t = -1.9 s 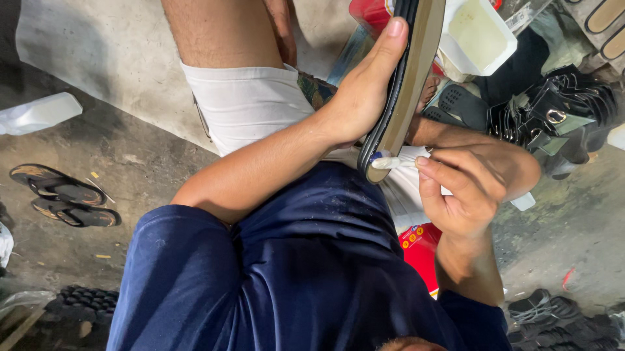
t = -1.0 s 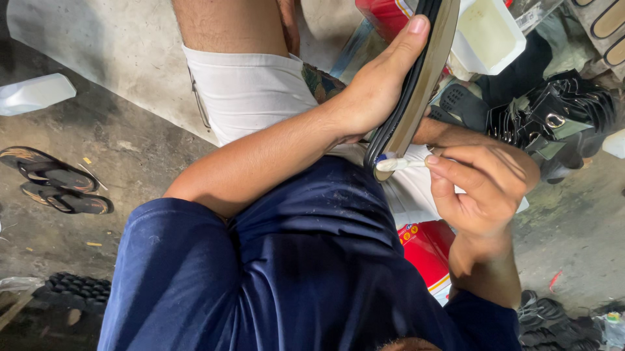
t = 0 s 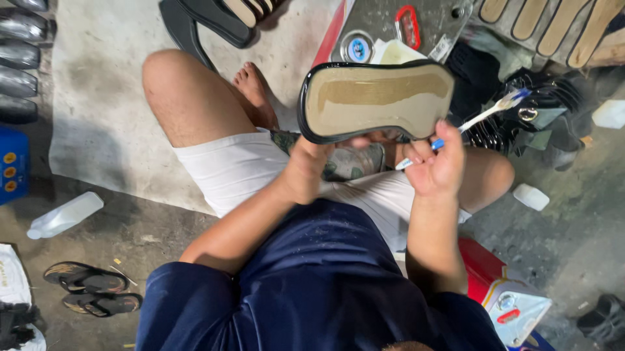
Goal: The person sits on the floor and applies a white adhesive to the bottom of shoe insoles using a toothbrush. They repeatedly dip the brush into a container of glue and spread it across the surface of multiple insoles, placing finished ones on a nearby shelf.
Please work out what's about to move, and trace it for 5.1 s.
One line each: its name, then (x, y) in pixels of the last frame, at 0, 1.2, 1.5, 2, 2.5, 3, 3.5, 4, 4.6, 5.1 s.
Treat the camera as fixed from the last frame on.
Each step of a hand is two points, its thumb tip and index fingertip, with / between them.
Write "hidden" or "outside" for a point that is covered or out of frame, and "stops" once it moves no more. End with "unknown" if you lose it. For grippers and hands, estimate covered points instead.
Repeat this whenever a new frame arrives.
white and blue toothbrush: (467, 126) (395, 148) (395, 147) (460, 97) (439, 102) (422, 122) (424, 116) (409, 144) (386, 173) (388, 186)
tan insole with black trim: (379, 99) (375, 132) (375, 127) (330, 149) (313, 152) (359, 158) (365, 171) (371, 159) (362, 126) (364, 127)
stack of tan black-edged insoles: (376, 127) (356, 134) (354, 129) (324, 155) (300, 142) (344, 146) (353, 160) (358, 158) (349, 130) (352, 131)
left hand: (307, 136)/(353, 110) (370, 163)/(351, 98) (370, 169)/(351, 98) (295, 106)/(335, 107) (296, 115)/(338, 128) (342, 142)/(371, 122) (359, 155)/(379, 121) (357, 132)/(378, 102) (337, 110)/(337, 72) (338, 109)/(342, 70)
right hand: (442, 124)/(435, 127) (400, 150)/(403, 143) (401, 147)/(403, 143) (464, 108)/(465, 96) (447, 116)/(442, 107) (425, 134)/(428, 119) (428, 124)/(432, 113) (413, 146)/(416, 141) (391, 174)/(393, 169) (397, 184)/(395, 178)

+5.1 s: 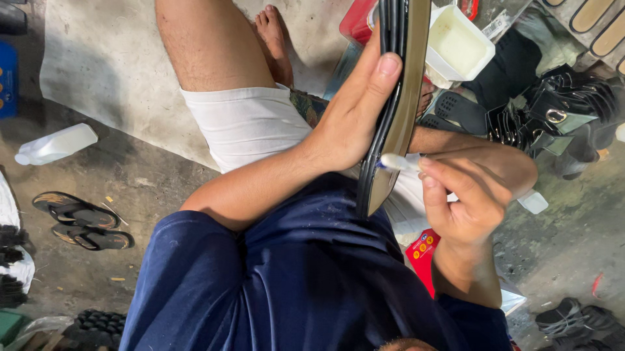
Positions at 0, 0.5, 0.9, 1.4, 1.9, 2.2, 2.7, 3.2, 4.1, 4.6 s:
white and blue toothbrush: (418, 169) (432, 156) (472, 91) (478, 94) (493, 84) (452, 144) (410, 152) (398, 164) (397, 165) (418, 177)
tan insole with black trim: (408, 96) (416, 107) (403, 136) (359, 96) (363, 94) (400, 96) (405, 101) (397, 94) (398, 120) (393, 119)
stack of tan black-edged insoles: (393, 98) (399, 107) (390, 128) (342, 87) (346, 83) (382, 90) (390, 99) (378, 97) (376, 121) (362, 118)
left hand: (385, 67)/(395, 17) (400, 70)/(402, 26) (393, 95)/(428, 102) (343, 49)/(391, 68) (345, 66)/(390, 95) (380, 76)/(406, 87) (392, 83)/(419, 65) (381, 67)/(408, 70) (391, 82)/(416, 112) (388, 77)/(420, 110)
right hand: (428, 169)/(428, 161) (439, 160)/(440, 154) (472, 120)/(476, 108) (479, 109)/(480, 98) (500, 99)/(497, 88) (459, 150)/(462, 138) (419, 155)/(421, 148) (408, 165)/(409, 159) (406, 160)/(406, 155) (428, 173)/(426, 168)

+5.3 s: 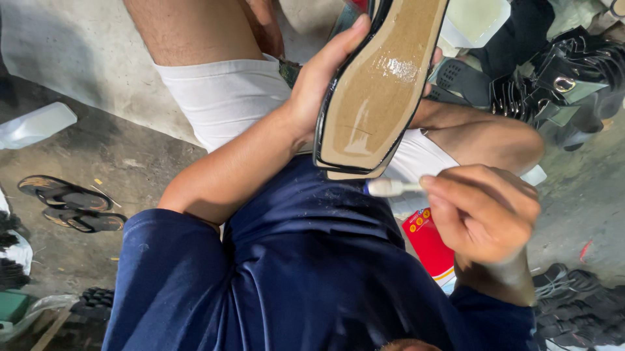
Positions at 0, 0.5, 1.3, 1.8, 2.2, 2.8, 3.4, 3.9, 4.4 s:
white and blue toothbrush: (418, 187) (411, 170) (410, 156) (481, 139) (591, 126) outside outside (544, 166) (546, 159)
tan insole with black trim: (393, 63) (379, 55) (389, 66) outside (385, 9) (466, 96) outside hidden hidden
stack of tan black-edged insoles: (366, 83) (351, 65) (373, 67) outside (332, 52) (463, 127) (490, 107) (435, 135) (430, 125)
left hand: (363, 20)/(424, 38) (355, 18)/(413, 34) (375, 22)/(405, 21) outside (337, 25)/outside (411, 39)/(431, 66) unknown
right hand: (428, 181)/(426, 171) (422, 155)/(423, 148) (428, 160)/(431, 156) (443, 143)/(424, 120) (514, 132)/(514, 87) (595, 43)/outside (611, 107)/(605, 77) (500, 161)/(515, 133) (501, 151)/(523, 119)

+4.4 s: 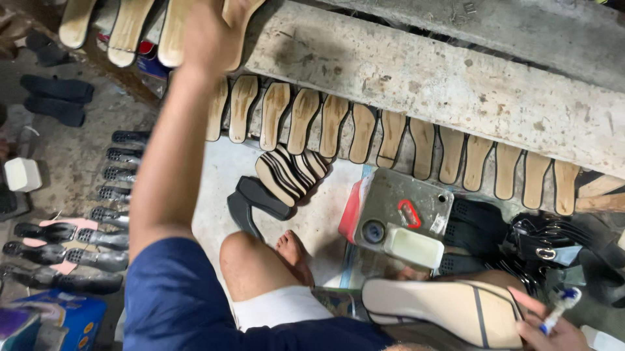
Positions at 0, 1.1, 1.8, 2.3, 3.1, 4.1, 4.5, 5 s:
white and blue toothbrush: (556, 314) (472, 249) (460, 261) (473, 244) (473, 246) (483, 255) (460, 249) (466, 233)
stack of tan black-edged insoles: (444, 308) (407, 290) (395, 288) (411, 289) (411, 291) (411, 285) (408, 282) (394, 271)
right hand: (512, 315)/(511, 285) (457, 249)/(447, 242) (444, 253)/(442, 240) (450, 235)/(447, 232) (452, 237)/(449, 234) (457, 241)/(464, 234) (433, 241)/(454, 231) (465, 239)/(472, 231)

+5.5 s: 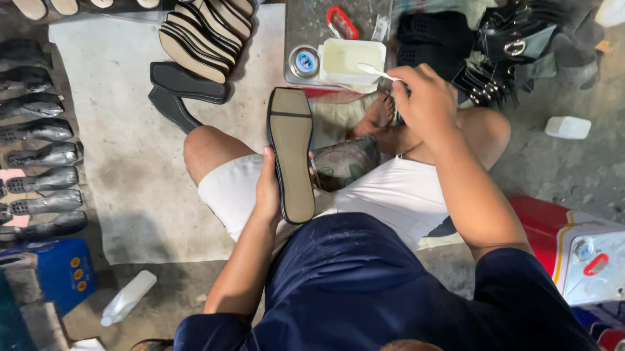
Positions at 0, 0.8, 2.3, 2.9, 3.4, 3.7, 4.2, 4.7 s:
white and blue toothbrush: (395, 79) (415, 102) (356, 152) (352, 170) (386, 94) (401, 73) (365, 163) (347, 174)
stack of tan black-edged insoles: (292, 156) (305, 149) (326, 159) (320, 134) (306, 146) (309, 151) (311, 130) (305, 134)
left hand: (265, 148)/(309, 156) (276, 143)/(320, 145) (299, 163)/(331, 141) (291, 142)/(333, 135) (279, 139)/(317, 136) (280, 142)/(322, 138) (286, 133)/(309, 114) (285, 134)/(293, 105)
right hand: (396, 84)/(392, 77) (417, 106)/(414, 99) (359, 153)/(359, 148) (354, 169)/(353, 163) (390, 106)/(387, 99) (401, 75)/(397, 69) (371, 163)/(368, 154) (349, 173)/(347, 168)

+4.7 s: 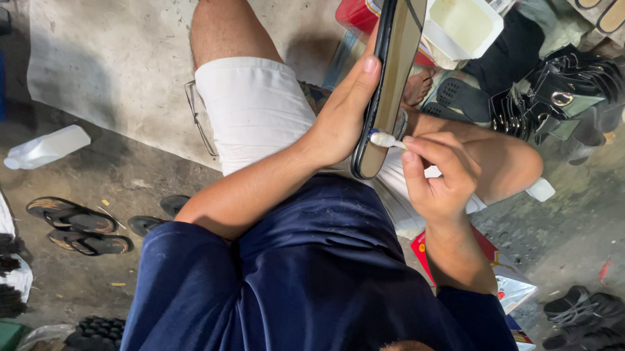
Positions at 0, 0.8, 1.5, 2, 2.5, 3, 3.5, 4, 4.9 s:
white and blue toothbrush: (406, 145) (399, 148) (504, 125) (472, 117) (468, 104) (472, 113) (477, 104) (490, 157) (494, 72)
stack of tan black-edged insoles: (392, 73) (395, 82) (379, 103) (424, 41) (407, 93) (436, 98) (432, 119) (378, 29) (339, 81)
left hand: (375, 60)/(394, 22) (381, 55)/(410, 53) (359, 63)/(401, 105) (358, 101)/(384, 41) (390, 117)/(395, 48) (410, 135)/(433, 67) (417, 140)/(443, 45) (348, 2)/outside (318, 53)/(364, 64)
right hand: (408, 146)/(412, 140) (406, 149)/(409, 144) (456, 132)/(473, 109) (452, 111)/(450, 108) (472, 113)/(486, 104) (470, 118)/(483, 110) (482, 105)/(493, 100) (458, 164)/(456, 124) (488, 86)/(494, 75)

